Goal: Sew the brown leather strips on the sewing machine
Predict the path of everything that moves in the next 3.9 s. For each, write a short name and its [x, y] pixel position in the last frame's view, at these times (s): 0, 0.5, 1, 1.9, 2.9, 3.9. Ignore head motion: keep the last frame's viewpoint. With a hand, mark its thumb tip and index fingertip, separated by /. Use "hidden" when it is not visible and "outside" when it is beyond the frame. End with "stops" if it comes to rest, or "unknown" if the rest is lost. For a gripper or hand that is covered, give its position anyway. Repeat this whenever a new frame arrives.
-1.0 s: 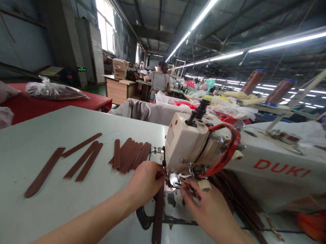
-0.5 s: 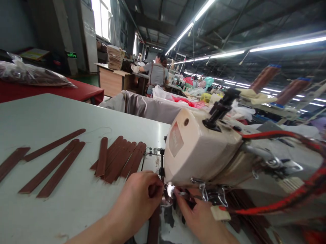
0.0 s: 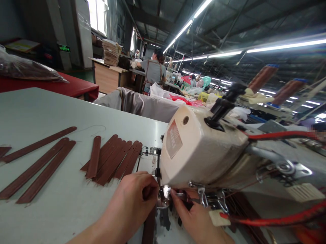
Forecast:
left hand: [150, 189]/[152, 200] [153, 188]/[156, 199] [150, 189]/[152, 200] [149, 190]/[154, 199] [150, 187]/[157, 196] [154, 185]/[159, 193]

